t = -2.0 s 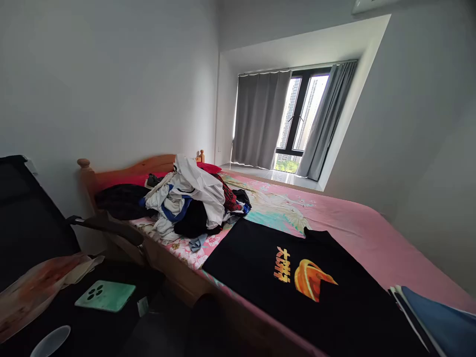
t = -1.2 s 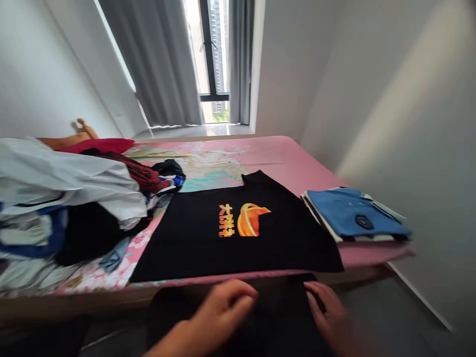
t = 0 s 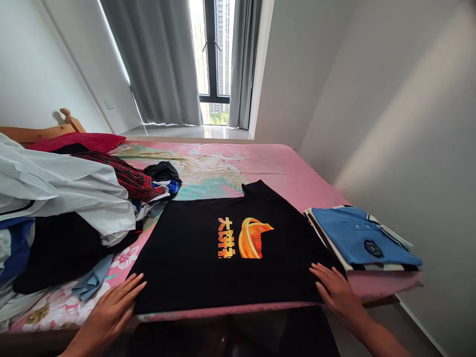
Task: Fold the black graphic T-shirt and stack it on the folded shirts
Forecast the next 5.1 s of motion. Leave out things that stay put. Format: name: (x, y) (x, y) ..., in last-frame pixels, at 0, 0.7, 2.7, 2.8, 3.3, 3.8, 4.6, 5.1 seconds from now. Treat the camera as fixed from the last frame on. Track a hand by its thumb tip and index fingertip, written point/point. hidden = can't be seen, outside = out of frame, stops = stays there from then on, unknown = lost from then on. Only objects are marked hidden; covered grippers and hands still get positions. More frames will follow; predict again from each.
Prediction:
black graphic T-shirt: (237, 250) (235, 239) (239, 264) (242, 265) (234, 262) (238, 262) (251, 256) (251, 250)
left hand: (134, 305)/(149, 284) (190, 229)/(190, 219) (150, 249)/(158, 248) (149, 250)/(156, 249) (185, 267)/(189, 255) (281, 257)/(277, 238) (306, 275)/(312, 248) (304, 234)/(303, 229)
right hand: (318, 285)/(308, 270) (256, 226)/(253, 218) (307, 250)/(308, 249) (312, 252)/(312, 250) (313, 283)/(305, 260) (315, 278)/(309, 270) (328, 268)/(320, 263) (290, 242)/(284, 231)

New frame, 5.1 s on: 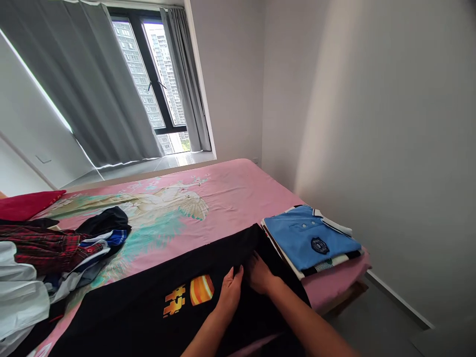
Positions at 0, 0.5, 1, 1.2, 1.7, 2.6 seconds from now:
left hand: (242, 264)/(247, 256) (252, 294)/(258, 275) (259, 309)/(265, 280) (261, 309)/(264, 280) (263, 307)/(264, 283) (235, 345)/(240, 329)

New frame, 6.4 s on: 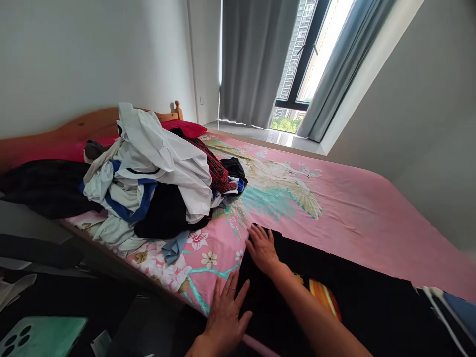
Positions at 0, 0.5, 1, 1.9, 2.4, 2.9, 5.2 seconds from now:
black graphic T-shirt: (327, 297) (321, 292) (339, 314) (395, 329) (439, 345) (454, 354) (401, 278)
left hand: (243, 310)/(249, 281) (235, 310)/(235, 289) (228, 281)/(235, 269) (317, 270)/(313, 248) outside/(463, 337) outside/(441, 330) (343, 262)/(348, 257)
right hand: (247, 242)/(247, 230) (253, 226)/(255, 223) (254, 255)/(258, 243) unknown

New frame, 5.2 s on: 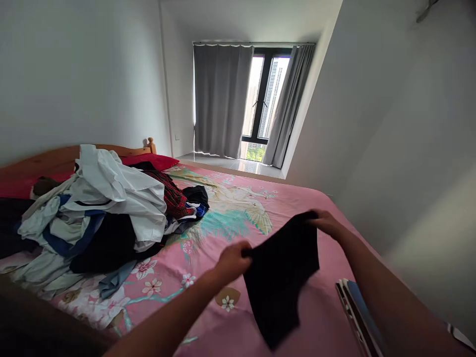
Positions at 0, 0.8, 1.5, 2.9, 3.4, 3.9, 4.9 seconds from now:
black graphic T-shirt: (281, 273) (250, 303) (247, 321) (255, 336) (255, 336) (255, 336) (246, 320)
left hand: (249, 268)/(255, 264) (190, 342)/(204, 343) outside/(219, 328) outside/(234, 322) outside/(216, 333) (221, 303)/(224, 284) (223, 288)/(222, 273)

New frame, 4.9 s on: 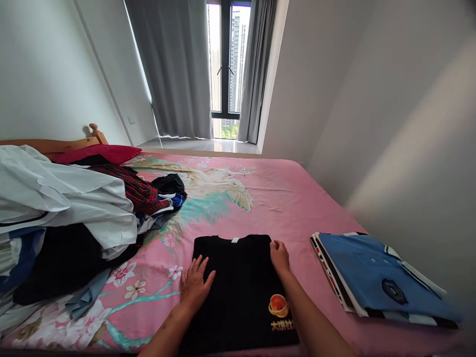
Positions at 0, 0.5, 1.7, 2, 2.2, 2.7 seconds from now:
black graphic T-shirt: (237, 293) (238, 290) (237, 293) (236, 292) (239, 292) (236, 316)
left hand: (210, 272)/(208, 259) (211, 266)/(208, 251) (189, 339)/(182, 319) (190, 341)/(183, 336) (193, 338)/(184, 333) outside
right hand: (272, 243)/(273, 242) (268, 241)/(270, 239) (280, 317)/(282, 316) (282, 321)/(282, 318) (284, 322)/(280, 314) outside/(270, 356)

